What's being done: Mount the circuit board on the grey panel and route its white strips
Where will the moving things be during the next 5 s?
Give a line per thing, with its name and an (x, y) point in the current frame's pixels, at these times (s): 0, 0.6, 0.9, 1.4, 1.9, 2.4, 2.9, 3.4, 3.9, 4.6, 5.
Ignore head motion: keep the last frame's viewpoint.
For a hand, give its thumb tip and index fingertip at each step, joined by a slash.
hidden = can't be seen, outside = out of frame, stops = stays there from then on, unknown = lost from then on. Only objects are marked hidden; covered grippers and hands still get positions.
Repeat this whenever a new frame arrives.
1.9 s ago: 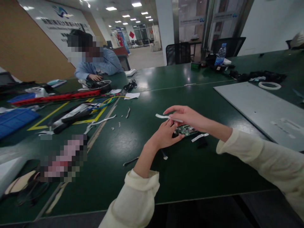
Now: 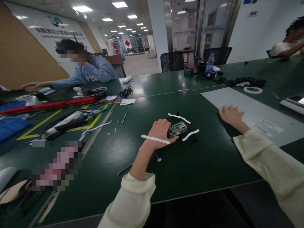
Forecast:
grey metal panel: (252, 117) (227, 118) (213, 124) (192, 138) (192, 134) (191, 133) (189, 134) stops
circuit board in black bracket with cables: (178, 129) (175, 123) (178, 119) (183, 116) (184, 123) (185, 127) (184, 127) (185, 128) (186, 125) (187, 127) (188, 127)
white tape strip: (155, 139) (151, 136) (150, 134) (152, 130) (161, 130) (165, 134) (163, 134) (164, 135) (164, 135) (167, 131) (176, 127)
white tape strip: (180, 117) (179, 111) (184, 104) (191, 102) (190, 114) (189, 117) (189, 117) (189, 118) (190, 115) (191, 119) (192, 120)
white tape strip: (190, 134) (190, 128) (193, 124) (201, 123) (198, 130) (197, 134) (195, 134) (195, 134) (198, 132) (199, 133) (197, 135)
left hand: (177, 137)/(171, 128) (174, 132)/(168, 123) (176, 129)/(170, 119) (181, 127)/(174, 116) (183, 132)/(178, 123) (184, 136)/(180, 126) (183, 136)/(179, 126) (185, 135)/(179, 127) (186, 133)/(180, 125) (185, 121)/(184, 118) (188, 121)/(187, 115)
right hand: (220, 110)/(225, 110) (201, 122)/(203, 115) (193, 139)/(190, 128) (197, 164)/(187, 153) (178, 176)/(169, 178) (172, 172)/(163, 175) (167, 172)/(159, 174) (168, 173)/(159, 175) stops

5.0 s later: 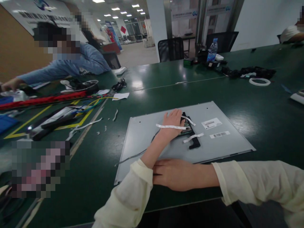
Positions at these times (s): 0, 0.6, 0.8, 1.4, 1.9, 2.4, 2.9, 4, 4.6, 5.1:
right hand: (159, 183)/(151, 182) (162, 179)/(159, 177) (189, 128)/(182, 126) (193, 121)/(191, 118) (190, 121)/(189, 119) (190, 118)/(190, 117) (193, 122)/(190, 121) (193, 124)/(191, 123) (198, 126)/(197, 128) (195, 136)/(197, 136)

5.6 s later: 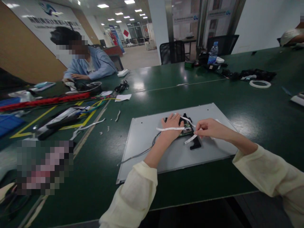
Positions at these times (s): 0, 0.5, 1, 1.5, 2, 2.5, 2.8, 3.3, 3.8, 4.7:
white tape strip: (171, 129) (164, 126) (164, 134) (167, 137) (173, 144) (175, 145) (178, 148) (178, 148) (177, 146) (178, 143)
white tape strip: (191, 139) (191, 129) (194, 131) (193, 133) (194, 135) (194, 136) (194, 137) (195, 137) (194, 137) hidden
left hand: (182, 122)/(181, 116) (186, 114)/(188, 117) (193, 130)/(190, 137) (193, 133)/(191, 140) (190, 137)/(192, 135) (189, 138)/(189, 135) (190, 139)/(189, 135) (187, 138)/(187, 136) (185, 141)/(185, 138) (188, 140)/(186, 139)
right hand: (195, 134)/(198, 135) (196, 125)/(198, 126) (193, 129)/(195, 131) (194, 131)/(196, 134) (199, 131)/(200, 133) (197, 133)/(201, 134) (198, 133)/(202, 134) (202, 132)/(203, 131) (199, 132)/(196, 127) (196, 145)/(191, 145)

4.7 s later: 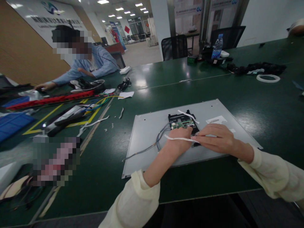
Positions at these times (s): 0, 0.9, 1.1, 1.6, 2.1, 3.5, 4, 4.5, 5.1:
white tape strip: (181, 139) (174, 131) (165, 133) (160, 141) (160, 140) (158, 137) (157, 135) (158, 138) (158, 140)
left hand: (191, 136)/(189, 135) (166, 124)/(166, 124) (160, 126)/(160, 126) (160, 135)/(157, 131) (158, 134)/(157, 131) (159, 136)/(158, 132) (158, 136)/(158, 132) (158, 133)/(157, 132) (156, 129)/(154, 129)
right hand: (200, 141)/(194, 141) (188, 138)/(183, 137) (177, 140)/(173, 139) (169, 147)/(168, 146) (169, 147)/(168, 146) (168, 148)/(167, 148) (166, 156)/(159, 148) (167, 159)/(160, 149) (168, 163)/(166, 159)

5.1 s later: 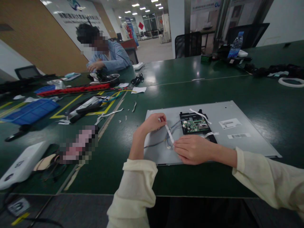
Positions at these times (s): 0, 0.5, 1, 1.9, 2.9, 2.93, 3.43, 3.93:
grey metal panel: (206, 133) (206, 133) (216, 128) (272, 114) (276, 105) stops
circuit board in black bracket with cables: (195, 124) (195, 124) (195, 124) (271, 105) (281, 106) stops
white tape strip: (170, 134) (169, 134) (173, 122) (244, 92) (253, 94) stops
white tape strip: (212, 134) (212, 134) (212, 134) (281, 116) hidden hidden hidden (293, 121)
short white tape strip: (134, 107) (134, 107) (134, 107) (134, 107) (127, 108) (127, 109) (130, 111) (130, 110)
left hand: (167, 124)/(165, 124) (164, 121)/(164, 122) (163, 118)/(165, 118) (173, 120)/(176, 119) (132, 114)/(124, 113) (132, 114)/(123, 113) (136, 114)/(128, 113) (132, 110)/(120, 105)
right hand: (179, 157)/(176, 152) (179, 167)/(171, 163) (178, 151)/(169, 142) (228, 100)/(230, 97) (237, 103)/(236, 101) stops

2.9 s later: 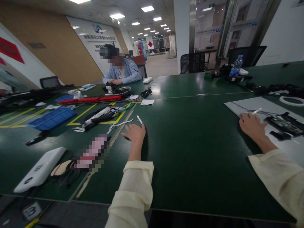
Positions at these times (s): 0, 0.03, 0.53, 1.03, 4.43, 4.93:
left hand: (143, 125)/(136, 124) (143, 125)/(135, 123) (147, 125)/(139, 124) (144, 122)/(134, 117) (189, 133)/(191, 132) (189, 132)/(190, 131)

